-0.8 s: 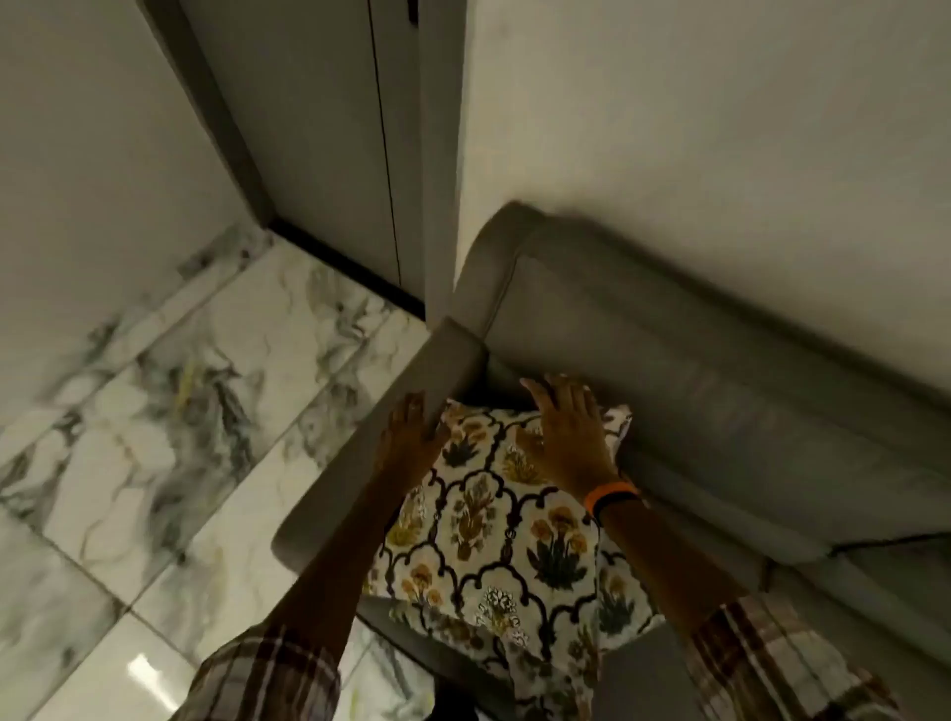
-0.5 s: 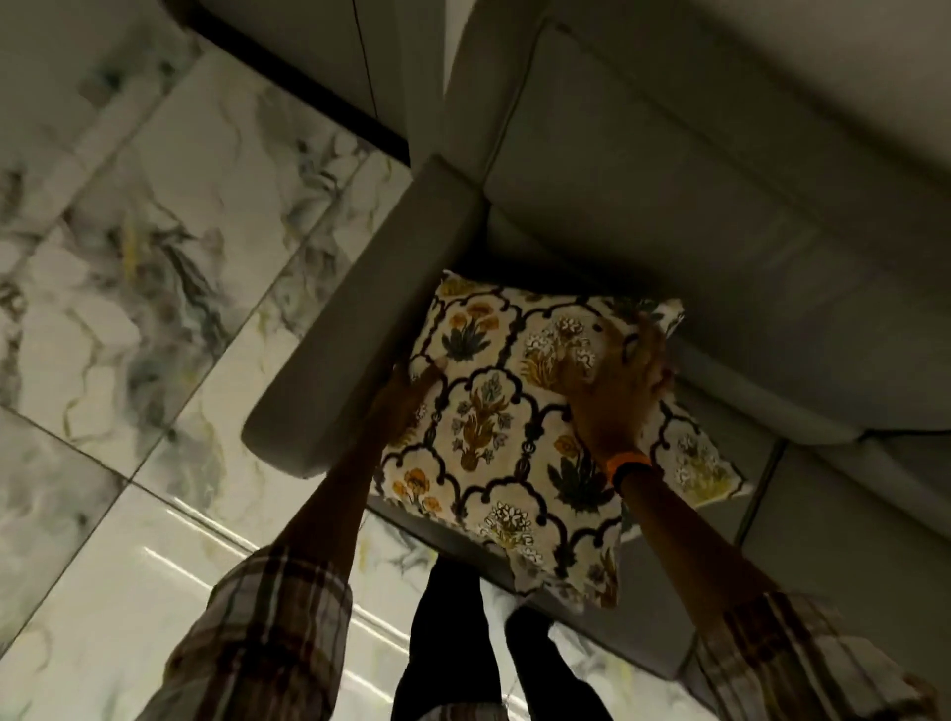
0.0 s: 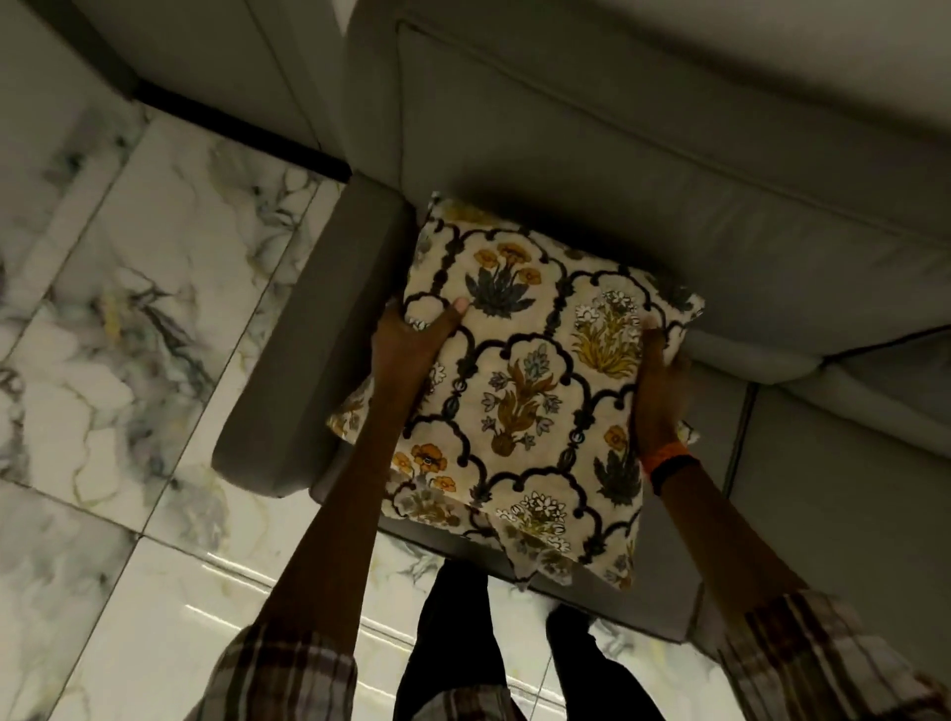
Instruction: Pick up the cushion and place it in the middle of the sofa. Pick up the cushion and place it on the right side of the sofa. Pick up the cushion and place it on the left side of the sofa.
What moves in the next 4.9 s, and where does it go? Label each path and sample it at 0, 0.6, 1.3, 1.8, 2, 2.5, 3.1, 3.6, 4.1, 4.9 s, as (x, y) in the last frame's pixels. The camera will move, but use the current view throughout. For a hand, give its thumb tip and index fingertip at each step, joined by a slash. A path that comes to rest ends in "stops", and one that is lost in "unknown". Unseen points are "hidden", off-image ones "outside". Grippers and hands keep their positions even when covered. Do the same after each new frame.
floral patterned cushion: (528, 382) (934, 410) (866, 422) (838, 420) stops
floral patterned cushion: (605, 435) (605, 435) (605, 435) (605, 435) (566, 424) (647, 449) outside outside outside hidden
left hand: (469, 294)/(420, 288) outside (837, 415)/(803, 366) (630, 418)/(589, 388) (526, 414)/(460, 415) (524, 406)/(476, 406) outside outside outside (539, 435)/(506, 399)
right hand: (652, 315)/(656, 322) (929, 494)/(869, 471) (914, 468)/outside (736, 463)/(736, 447) (633, 381)/(640, 363) (744, 400)/(708, 373) outside outside outside (630, 488)/(635, 476)

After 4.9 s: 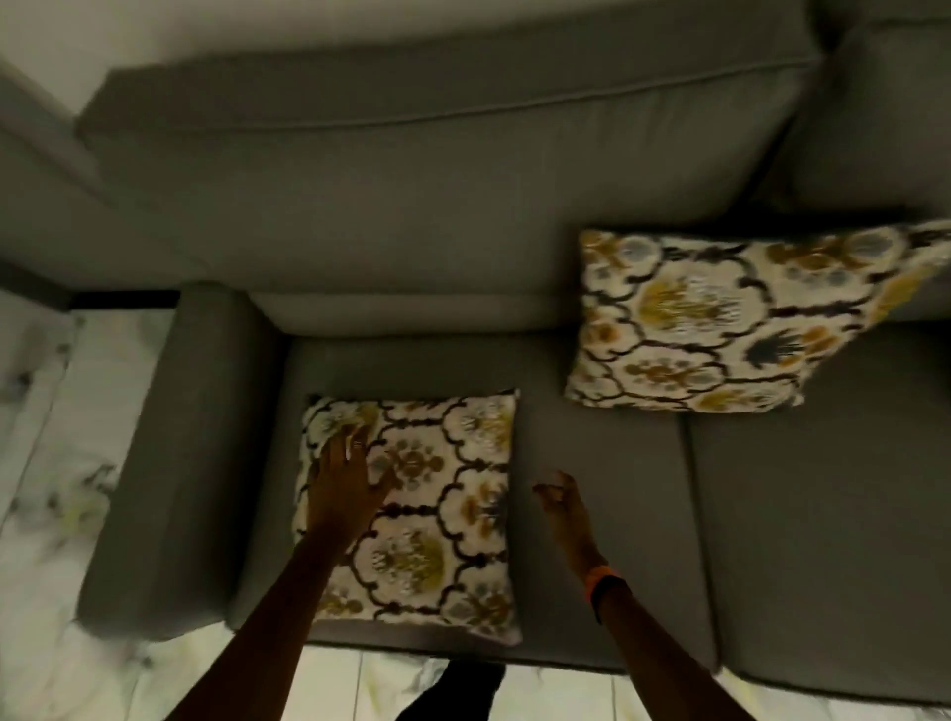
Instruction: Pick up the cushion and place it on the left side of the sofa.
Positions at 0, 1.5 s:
floral patterned cushion: (413, 510) (315, 319)
left hand: (395, 464)/(360, 439) (309, 328)/(273, 263)
right hand: (535, 489)/(550, 474) (372, 376)/(361, 372)

